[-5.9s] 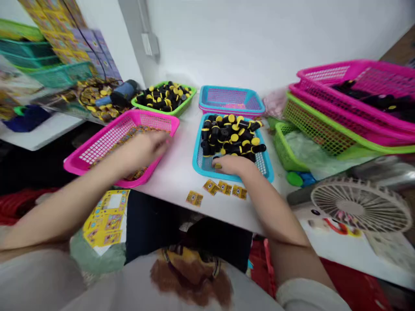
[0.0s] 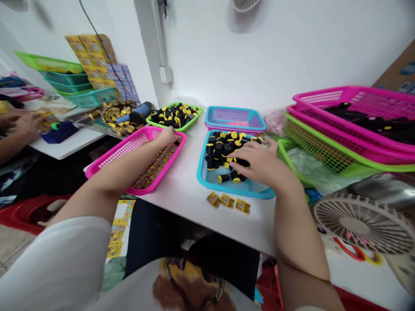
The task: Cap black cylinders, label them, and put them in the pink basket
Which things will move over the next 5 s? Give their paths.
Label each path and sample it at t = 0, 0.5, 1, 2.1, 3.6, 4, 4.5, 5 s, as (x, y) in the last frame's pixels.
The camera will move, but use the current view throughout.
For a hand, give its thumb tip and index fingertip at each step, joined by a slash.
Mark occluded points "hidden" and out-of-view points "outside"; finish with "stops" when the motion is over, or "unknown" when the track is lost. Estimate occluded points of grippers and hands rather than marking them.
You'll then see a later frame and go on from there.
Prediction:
black cylinder with yellow cap: (224, 179) (223, 181) (230, 175) (264, 140) (250, 136) (252, 134) (237, 129) (234, 133)
yellow printed label sleeve: hidden hidden (212, 201) (230, 162) (239, 139) (243, 139) (231, 134) hidden
left hand: (182, 140)/(177, 138) (189, 151)/(183, 156) (204, 225)/(210, 209) (227, 164)/(226, 160) (249, 146)/(255, 86) (250, 143)/(257, 90) unknown
right hand: (232, 161)/(229, 160) (230, 184)/(218, 183) (234, 180)/(224, 172) (260, 148)/(261, 130) (245, 143)/(242, 127) (241, 138)/(249, 131) (221, 146)/(228, 124) (229, 152)/(231, 129)

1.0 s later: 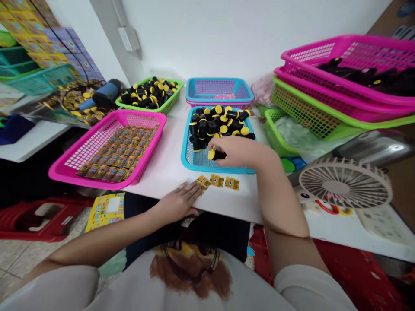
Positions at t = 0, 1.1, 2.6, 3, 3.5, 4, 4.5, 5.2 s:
black cylinder with yellow cap: (217, 155) (246, 108) (228, 104) (230, 101) (215, 98) (210, 104) (203, 112) (219, 121)
yellow printed label sleeve: (202, 183) (209, 140) (218, 111) (222, 109) (210, 106) hidden hidden hidden
left hand: (196, 207)/(201, 191) (205, 143)/(204, 139) (230, 118)/(229, 26) (230, 114)/(231, 32) unknown
right hand: (220, 160)/(210, 152) (243, 119)/(243, 96) (225, 115)/(219, 94) (219, 109)/(229, 98) (200, 123)/(205, 94) (208, 128)/(206, 98) (199, 137)/(195, 114) (215, 135)/(208, 123)

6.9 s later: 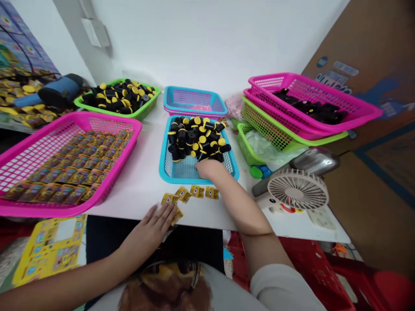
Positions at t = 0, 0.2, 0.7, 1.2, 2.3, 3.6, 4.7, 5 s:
black cylinder with yellow cap: hidden hidden (194, 171) (201, 158) (253, 129) (216, 130) (197, 121) (203, 126)
yellow printed label sleeve: (176, 215) (175, 218) (166, 231) (193, 125) (209, 134) (202, 132) stops
yellow printed label sleeve: (169, 200) (167, 206) (176, 208) stops
left hand: (160, 226)/(179, 213) (156, 229)/(172, 219) (160, 221)/(178, 213) (188, 122)/(191, 114) (208, 121)/(196, 140) (216, 140)/(220, 126) (212, 125)/(208, 87) (217, 140)/(224, 121)
right hand: (203, 175)/(198, 172) (201, 177)/(197, 171) (196, 176)/(191, 177) (198, 166)/(191, 156) (264, 132)/(247, 117) (211, 137)/(214, 123) (196, 145)/(191, 117) (194, 141)/(193, 118)

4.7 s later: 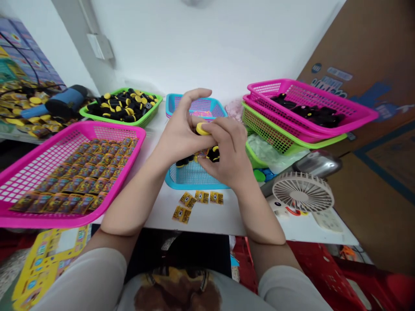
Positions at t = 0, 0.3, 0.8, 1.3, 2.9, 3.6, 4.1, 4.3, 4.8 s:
black cylinder with yellow cap: (203, 130) (209, 134) (206, 136) (191, 150) hidden hidden hidden hidden hidden
black cylinder with yellow cap: hidden hidden hidden hidden hidden (261, 127) (321, 119) (260, 127) (235, 131)
yellow printed label sleeve: (182, 215) (182, 215) (182, 215) (182, 215) (180, 228) (172, 103) (222, 141) (221, 144) (223, 139)
left hand: (217, 133)/(212, 98) (223, 147)/(228, 128) (218, 143)/(214, 96) (196, 162)/(183, 136) (171, 239)/(182, 229) (179, 104)/(167, 89) (208, 138)/(213, 145) (208, 139)/(212, 146) (220, 136)/(219, 140)
right hand: (202, 152)/(198, 126) (201, 149)/(200, 127) (200, 154)/(200, 135) (191, 161)/(181, 147) unknown

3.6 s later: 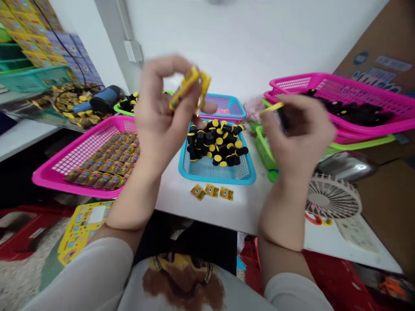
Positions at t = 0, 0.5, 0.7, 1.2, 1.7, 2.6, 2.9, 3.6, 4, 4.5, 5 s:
black cylinder with yellow cap: (277, 119) (344, 108) (274, 117) (249, 123) (234, 133) (231, 123) (224, 127) (226, 137) (198, 155) (145, 119) hidden
yellow printed label sleeve: (190, 91) (235, 131) (233, 135) (235, 129) (218, 133) (222, 126) (215, 128) hidden hidden hidden hidden
left hand: (196, 92)/(187, 80) (222, 129)/(226, 138) (222, 131)/(225, 139) (234, 127)/(233, 133) (230, 143)/(228, 137) (242, 135)/(245, 95) (234, 139)/(242, 107) (234, 152)/(244, 88) (206, 162)/(202, 147) (153, 128)/(148, 123) (147, 127)/(140, 132)
right hand: (270, 115)/(274, 102) (317, 108)/(295, 122) (296, 111)/(293, 131) (257, 117)/(267, 132) (227, 139)/(240, 125) (214, 140)/(229, 111) (212, 144)/(220, 117) (215, 151)/(213, 141) (199, 162)/(191, 156) (213, 143)/(210, 127) (218, 178)/(209, 174)

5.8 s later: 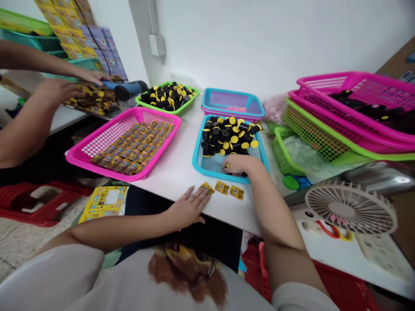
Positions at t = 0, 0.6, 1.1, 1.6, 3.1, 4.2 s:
black cylinder with yellow cap: (227, 166) (238, 154) (236, 155) (281, 115) (266, 122) (261, 122)
yellow printed label sleeve: (207, 188) (205, 161) (187, 196) stops
yellow printed label sleeve: hidden hidden (183, 188) (236, 92) hidden hidden
left hand: (203, 216)/(209, 198) (197, 170)/(196, 170) (180, 188)/(182, 195) (236, 105)/(244, 71) (257, 136)/(279, 106) (254, 130)/(279, 106)
right hand: (226, 175)/(224, 176) (229, 158)/(224, 156) (228, 160)/(223, 158) (262, 125)/(283, 97) (253, 121)/(260, 120) (255, 127)/(259, 119)

